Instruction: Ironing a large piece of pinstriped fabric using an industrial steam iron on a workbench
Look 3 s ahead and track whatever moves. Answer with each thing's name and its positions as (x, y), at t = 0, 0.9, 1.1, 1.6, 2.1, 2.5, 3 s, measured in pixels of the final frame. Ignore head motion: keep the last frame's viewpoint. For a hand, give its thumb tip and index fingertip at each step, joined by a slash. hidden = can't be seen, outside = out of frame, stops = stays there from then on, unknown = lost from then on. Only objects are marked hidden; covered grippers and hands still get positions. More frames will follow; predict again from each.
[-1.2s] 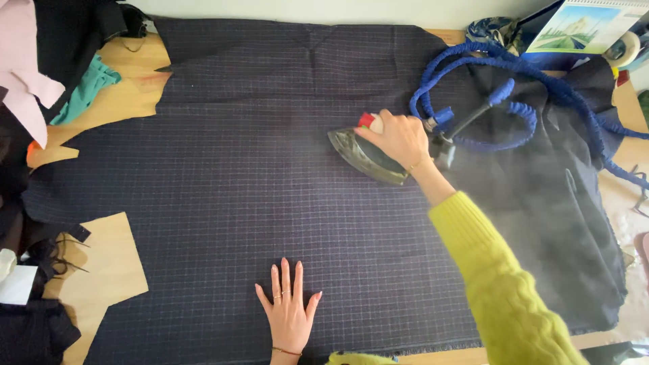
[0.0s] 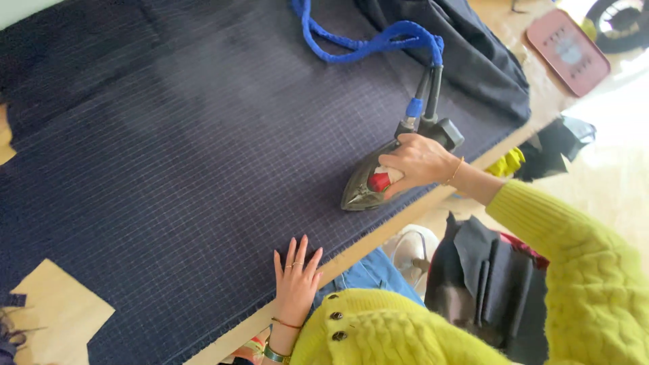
steam iron with red handle and blue hose: (390, 172) (411, 159) (423, 127) (450, 146) (459, 153) stops
left hand: (320, 273)/(322, 250) (324, 265)/(316, 246) (342, 255)/(336, 226) (378, 230)/(372, 199) (387, 220)/(377, 188) (384, 216)/(370, 187) (380, 215)/(369, 184)
right hand: (386, 202)/(392, 167) (388, 161)/(417, 146) (401, 127)/(431, 111) (437, 168)/(452, 139) (449, 181)/(464, 149) (451, 180)/(463, 146) (501, 162)/(510, 112)

